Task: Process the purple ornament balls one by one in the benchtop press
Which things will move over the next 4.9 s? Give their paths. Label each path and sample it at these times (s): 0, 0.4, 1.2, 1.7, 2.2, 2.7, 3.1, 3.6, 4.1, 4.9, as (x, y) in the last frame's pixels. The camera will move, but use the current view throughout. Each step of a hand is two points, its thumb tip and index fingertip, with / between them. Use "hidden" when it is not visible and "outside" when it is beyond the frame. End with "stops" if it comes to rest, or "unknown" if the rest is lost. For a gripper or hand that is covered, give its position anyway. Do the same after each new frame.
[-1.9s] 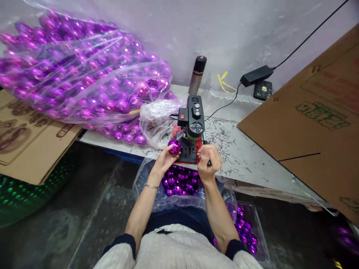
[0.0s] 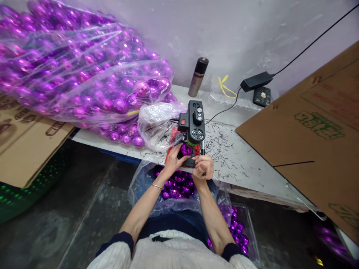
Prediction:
black press lever handle: (203, 168) (211, 168) (206, 168) (206, 169) (206, 169) (206, 169) (208, 169) (209, 170) (217, 164) (215, 165)
large clear bag of purple balls: (87, 71) (87, 71) (76, 72) (80, 72) (76, 70) (79, 72) stops
purple ornament ball: hidden hidden hidden hidden hidden (163, 134) (169, 143) (165, 139) (174, 145) (186, 150)
left hand: (189, 156)/(185, 144) (190, 156)/(185, 143) (155, 134)/(155, 135) (150, 140)/(150, 140) (150, 138)/(149, 136) (163, 132)/(164, 129) (169, 141)/(169, 135) (159, 136)/(162, 135) (176, 146)/(172, 137) (190, 158)/(185, 143)
right hand: (202, 165)/(194, 167) (208, 156)/(200, 163) (203, 159)/(196, 166) (203, 159)/(196, 166) (203, 158)/(195, 165) (202, 159)/(195, 165) (205, 158)/(197, 164) (205, 158)/(197, 164) (211, 150)/(203, 160) (209, 152)/(203, 162)

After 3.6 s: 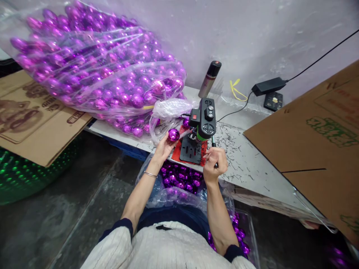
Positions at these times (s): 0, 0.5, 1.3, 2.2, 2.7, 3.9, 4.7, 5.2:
black press lever handle: (216, 164) (225, 158) (222, 159) (212, 163) (208, 162) (214, 163) (225, 157) (222, 160)
purple ornament ball: (173, 135) (182, 141) (193, 148) (193, 148) (193, 147) hidden hidden hidden
purple ornament ball: (186, 123) (186, 123) (186, 123) (186, 123) (186, 123) (181, 120) (189, 144) (193, 146)
left hand: (168, 132)/(171, 131) (184, 142)/(180, 134) (196, 155)/(192, 141) (196, 156)/(193, 141) (196, 154)/(193, 140) (189, 121)/(186, 121) (193, 150)/(187, 138) (195, 153)/(192, 140)
right hand: (213, 153)/(204, 159) (220, 144)/(211, 154) (217, 147)/(211, 156) (209, 160)/(203, 164) (206, 160)/(200, 164) (211, 153)/(203, 159) (220, 142)/(212, 152) (216, 147)/(209, 153)

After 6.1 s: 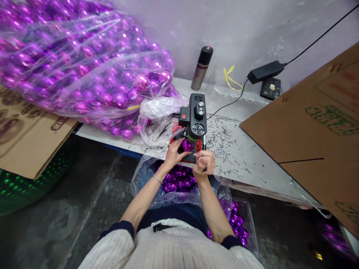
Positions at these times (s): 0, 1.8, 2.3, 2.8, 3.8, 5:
black press lever handle: (205, 165) (209, 167) (210, 164) (213, 161) (211, 161) (214, 159)
large clear bag of purple balls: (84, 64) (84, 64) (84, 64) (75, 60) (80, 66) (80, 66)
purple ornament ball: hidden hidden hidden hidden (165, 121) (172, 143)
left hand: (191, 152)/(185, 138) (174, 172)/(174, 167) (159, 138)/(162, 138) (151, 109)/(146, 97) (173, 123)/(168, 116) (169, 138)/(173, 137)
right hand: (201, 160)/(196, 163) (205, 159)/(199, 163) (202, 157)/(200, 157) (205, 155)/(203, 150) (204, 155)/(201, 151) (206, 153)/(204, 149)

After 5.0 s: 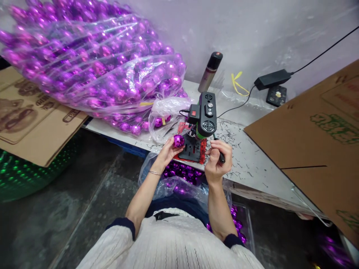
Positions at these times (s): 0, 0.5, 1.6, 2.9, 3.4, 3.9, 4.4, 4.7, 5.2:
black press lever handle: (221, 157) (220, 158) (210, 162) (215, 161) stops
purple ornament ball: (178, 141) (186, 140) (192, 145) hidden hidden hidden hidden hidden hidden
purple ornament ball: hidden hidden hidden hidden (162, 121) (168, 141) (179, 145) (185, 143) (192, 146)
left hand: (175, 136)/(178, 136) (190, 143)/(184, 137) (196, 152)/(191, 140) (189, 178)/(186, 161) (163, 125)/(161, 120) (167, 138)/(166, 132) (178, 140)/(177, 137) (189, 146)/(183, 137) (194, 153)/(190, 140)
right hand: (213, 151)/(211, 147) (211, 153)/(209, 147) (207, 158)/(202, 160) (212, 149)/(204, 157) (210, 151)/(203, 158) stops

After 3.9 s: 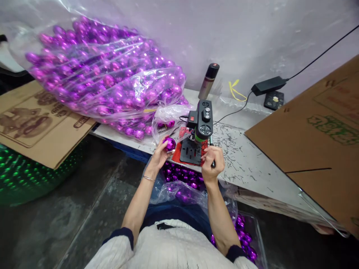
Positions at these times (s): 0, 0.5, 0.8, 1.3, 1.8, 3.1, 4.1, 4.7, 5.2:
purple ornament ball: (169, 143) (180, 147) (186, 146) (192, 149) (192, 146) (195, 145) (194, 146) (194, 147) (189, 172)
left hand: (168, 142)/(168, 136) (179, 144)/(179, 141) (191, 149)/(184, 141) (195, 157)/(191, 144) (195, 155)/(191, 143) (196, 153)/(191, 141) (196, 155)/(191, 143) (196, 154)/(191, 142) (185, 159)/(179, 144)
right hand: (210, 152)/(203, 159) (210, 153)/(203, 158) (210, 153)/(203, 158) (210, 154)/(203, 158) (210, 154)/(203, 158) (214, 149)/(207, 154) (207, 160)/(202, 161) (209, 157)/(202, 161) (211, 153)/(203, 159)

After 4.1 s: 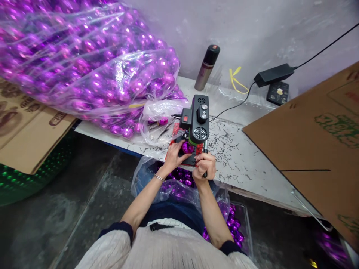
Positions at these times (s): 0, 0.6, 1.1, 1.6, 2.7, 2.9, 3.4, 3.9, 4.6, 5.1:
black press lever handle: (205, 170) (205, 169) (209, 169) (208, 171) (214, 169) (213, 169) (205, 169) (204, 168) (210, 170) (207, 170)
purple ornament ball: (187, 148) (187, 149) (181, 179) hidden hidden hidden hidden hidden hidden hidden
purple ornament ball: (163, 121) (163, 121) (163, 121) (165, 119) (187, 147) (188, 147) (188, 148) (188, 148) hidden hidden
left hand: (191, 154)/(185, 141) (190, 152)/(186, 140) (178, 160)/(172, 143) (171, 122)/(168, 117) (189, 153)/(184, 140) (190, 153)/(185, 139) (190, 154)/(186, 140) (190, 154)/(186, 140) (186, 186)/(184, 166) (156, 119)/(157, 117)
right hand: (201, 164)/(196, 165) (203, 161)/(196, 165) (206, 159)/(197, 164) (205, 158)/(196, 166) (210, 154)/(201, 161) (209, 155)/(200, 161) (201, 162)/(195, 163) (202, 164)/(195, 165) (207, 157)/(198, 162) (204, 158)/(197, 165)

